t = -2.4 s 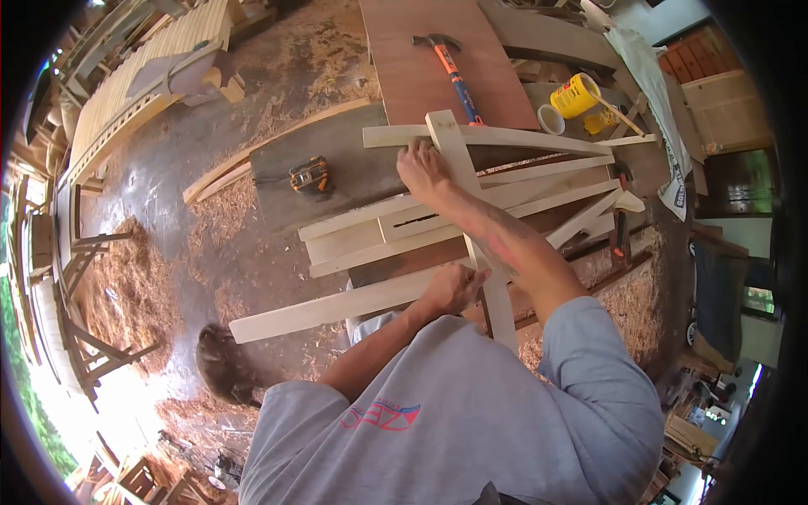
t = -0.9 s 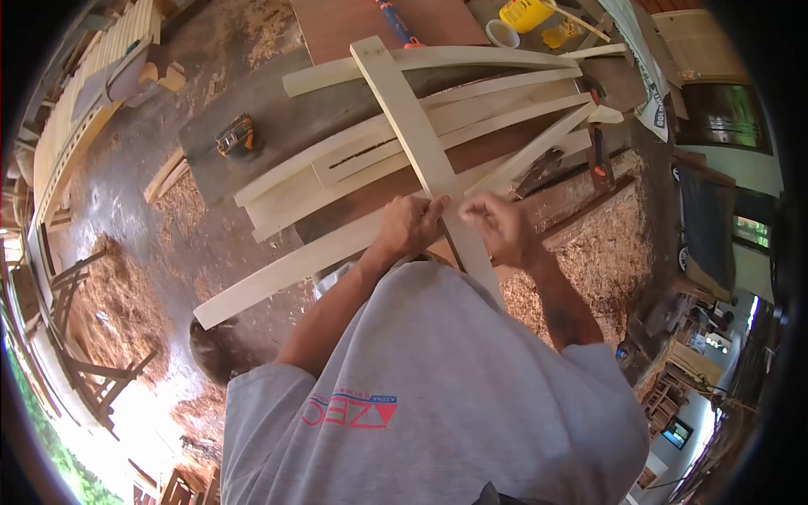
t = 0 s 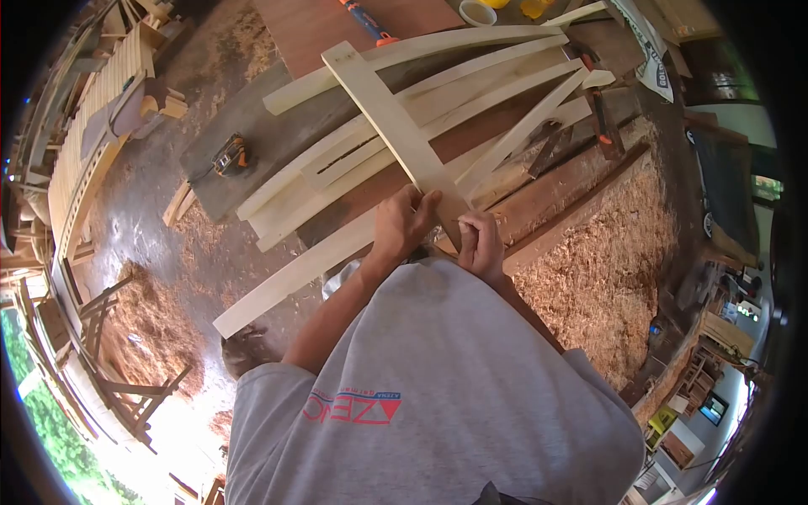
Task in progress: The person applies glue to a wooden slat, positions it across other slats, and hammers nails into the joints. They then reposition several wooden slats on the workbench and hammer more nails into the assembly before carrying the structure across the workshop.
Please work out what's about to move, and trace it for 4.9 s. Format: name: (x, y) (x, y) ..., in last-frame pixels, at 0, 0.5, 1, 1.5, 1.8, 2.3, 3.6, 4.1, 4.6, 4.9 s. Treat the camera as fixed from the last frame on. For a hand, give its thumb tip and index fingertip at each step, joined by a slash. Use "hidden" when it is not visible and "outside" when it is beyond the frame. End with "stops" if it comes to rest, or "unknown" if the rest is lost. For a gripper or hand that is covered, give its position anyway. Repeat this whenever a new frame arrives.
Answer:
claw hammer with orange and blue handle: (359, 13) (359, 13) (359, 13) (364, 2) (498, 98) (538, 283) (533, 262) (529, 297) (531, 288) (530, 287)
wide pale wooden slat with pencil marks: (436, 189) (430, 184) (428, 176) (429, 170) (433, 185) (459, 221) (457, 218) (456, 217) (456, 210) (454, 206)
narrow pale wooden slat: (511, 141) (511, 141) (511, 141) (511, 141) (511, 141) (511, 141) (511, 141) (511, 141) (482, 157) (482, 156)
left hand: (438, 192)/(424, 204) (446, 220)/(445, 202) (451, 237)/(460, 222) (454, 241)/(464, 224) (452, 239)/(460, 226) (447, 220)/(458, 215) (447, 217)/(455, 212) (438, 212)/(425, 181) (476, 246)/(423, 205) (471, 236)/(428, 207)
right hand: (463, 222)/(464, 215) (465, 225)/(463, 217) (407, 31)/(416, 14) (349, 3)/outside (475, 114)/(480, 93) (525, 296)/(529, 267) (516, 280)/(518, 274) (508, 313)/(520, 307) (510, 302)/(522, 301) (508, 300)/(521, 298)

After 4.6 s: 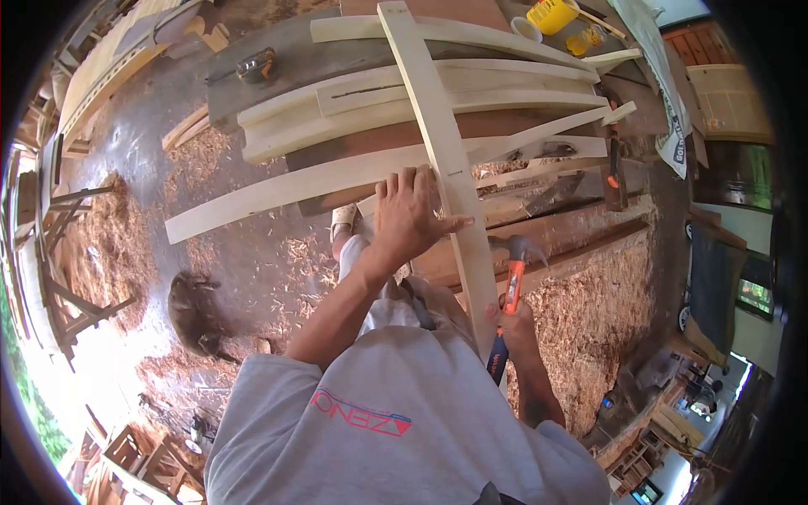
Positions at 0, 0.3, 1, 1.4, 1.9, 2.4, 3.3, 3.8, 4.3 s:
claw hammer with orange and blue handle: (511, 297) (511, 294) (512, 290) (511, 290) (508, 287) (635, 280) (572, 227) (513, 298) (515, 298)
left hand: (468, 222)/(427, 163) (466, 212)/(431, 169) (472, 224)/(430, 183) (476, 227)/(444, 213) (475, 227)/(451, 213) (473, 227)/(452, 212) (472, 228)/(450, 215) (474, 225)/(451, 213) (474, 223)/(447, 195)
right hand: (487, 302)/(499, 307) (485, 298)/(499, 302) (485, 298)/(499, 301) (483, 298)/(497, 301) (487, 287)/(493, 291) (573, 267)/(570, 259) (541, 232)/(536, 242) (485, 312)/(501, 315) (484, 308)/(499, 310)

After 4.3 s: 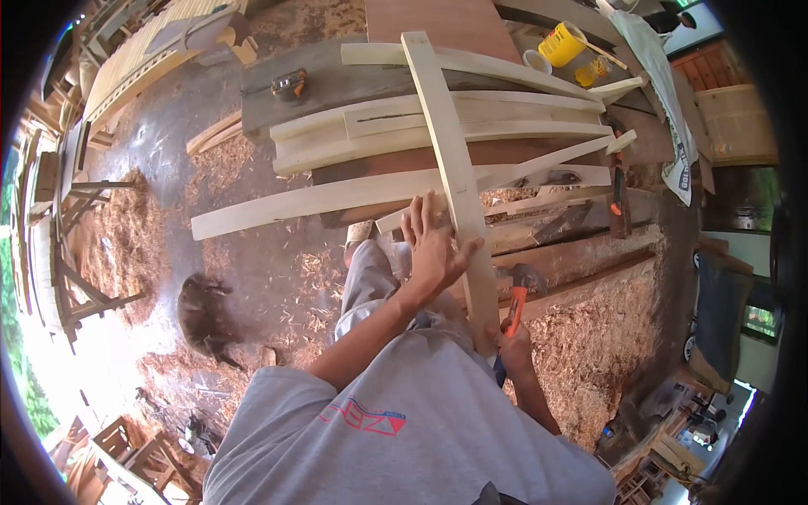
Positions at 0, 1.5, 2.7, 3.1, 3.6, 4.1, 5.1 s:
claw hammer with orange and blue handle: (515, 313) (514, 323) (511, 315) (510, 313) (510, 310) (508, 308) (507, 221)
narrow pale wooden slat: (499, 178) (492, 158) (491, 168) (492, 172) (494, 171) (496, 170) (506, 169)
left hand: (480, 242)/(457, 216) (385, 191)/(372, 179) (478, 223)/(424, 184) (479, 223)/(427, 189) (479, 221)/(432, 190) stops
right hand: (486, 324)/(501, 327) (485, 333)/(499, 336) (480, 327)/(491, 330) (480, 325)/(491, 326) (480, 323)/(492, 326) (479, 321)/(492, 325) (516, 233)/(514, 229)

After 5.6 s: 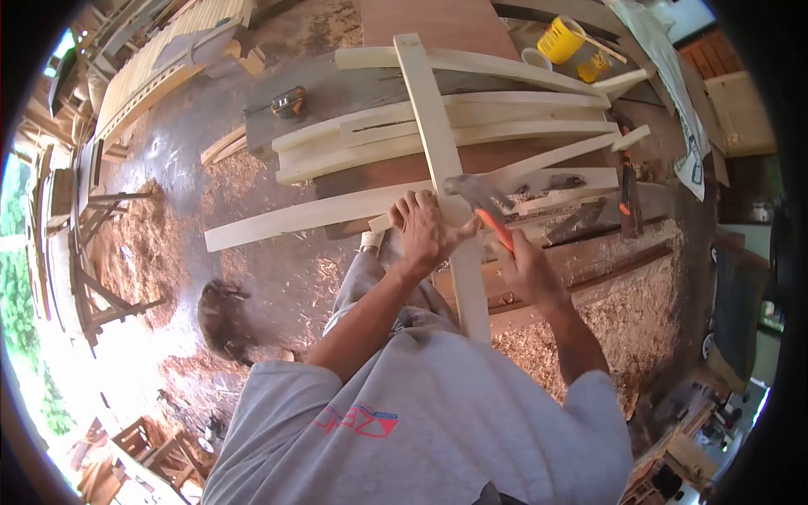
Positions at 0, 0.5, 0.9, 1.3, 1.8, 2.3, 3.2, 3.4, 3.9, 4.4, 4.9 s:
claw hammer with orange and blue handle: (496, 229) (502, 224) (531, 313) (514, 341) (523, 337) (519, 337) (515, 335) stops
right hand: (510, 245)/(510, 238) (503, 239)/(505, 228) (508, 326)/(510, 327) (486, 353)/(498, 360) (490, 345)/(501, 353) (486, 348)/(497, 356) (484, 347)/(495, 354) (486, 351)/(496, 357) (487, 347)/(496, 354) stops

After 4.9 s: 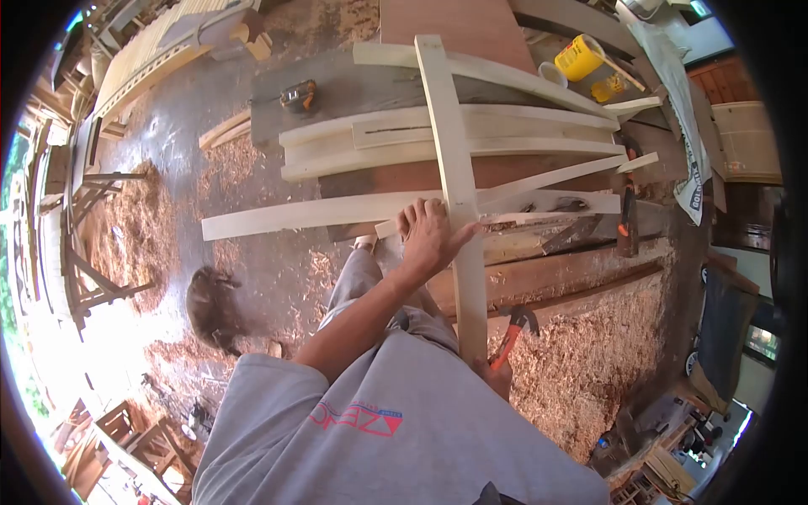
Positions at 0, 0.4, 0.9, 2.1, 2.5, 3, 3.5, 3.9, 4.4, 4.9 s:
claw hammer with orange and blue handle: (508, 343) (518, 319) (507, 242) (493, 244) (488, 244) (536, 303) (500, 333) (507, 335) (504, 367) (461, 279)
left hand: (477, 227)/(439, 201) (472, 229)/(436, 197) (470, 230)/(425, 190) (472, 231)/(426, 186) (473, 232)/(424, 189) (396, 133)/(400, 131) (398, 84)/(392, 86) (428, 135)/(434, 134) (485, 150)/(492, 151) (485, 152)/(491, 154)
right hand: (476, 354)/(485, 359) (500, 326)/(500, 331) (503, 259)/(507, 265) (505, 256)/(512, 265) (503, 263)/(502, 267) (521, 302)/(512, 322) (483, 331)/(469, 343) (492, 330)/(474, 342) (499, 346)/(480, 320) (454, 299)/(451, 301)

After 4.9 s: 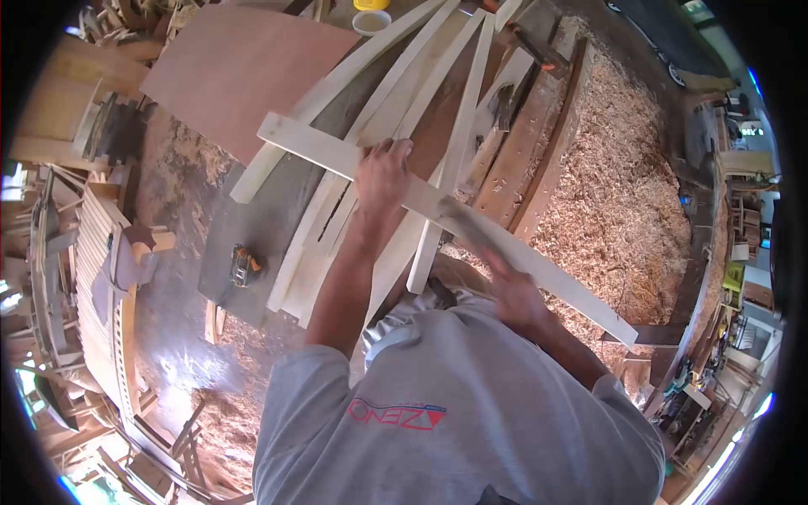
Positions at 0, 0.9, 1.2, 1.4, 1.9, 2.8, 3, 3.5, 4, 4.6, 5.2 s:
claw hammer with orange and blue handle: (492, 256) (570, 212) (534, 211) (569, 179) (679, 162) (670, 181) (646, 236) (563, 266) (479, 254) (483, 256) (291, 61)
wide pale wooden slat with pencil marks: (437, 206) (447, 213) (444, 210) (442, 210) (442, 209) (444, 208) (438, 204) (429, 200) (432, 201) (381, 213) (381, 213)
left hand: (404, 149)/(408, 145) (446, 189)/(448, 186) (449, 200)/(447, 197) (452, 202)/(448, 197) (425, 157)/(431, 155) (396, 152)/(395, 157) (398, 154)/(397, 160) (399, 150)/(400, 155) (397, 150)/(398, 152) (370, 276)/(375, 269) (302, 362)/(305, 358)
right hand: (504, 276)/(502, 276) (554, 237)/(546, 237) (533, 227)/(533, 220) (558, 208)/(552, 210) (676, 163)/(653, 149) (654, 221)/(628, 226) (613, 259)/(599, 248) (562, 280)/(555, 272) (490, 280)/(499, 274) (480, 271)/(486, 277) (305, 73)/(297, 70)

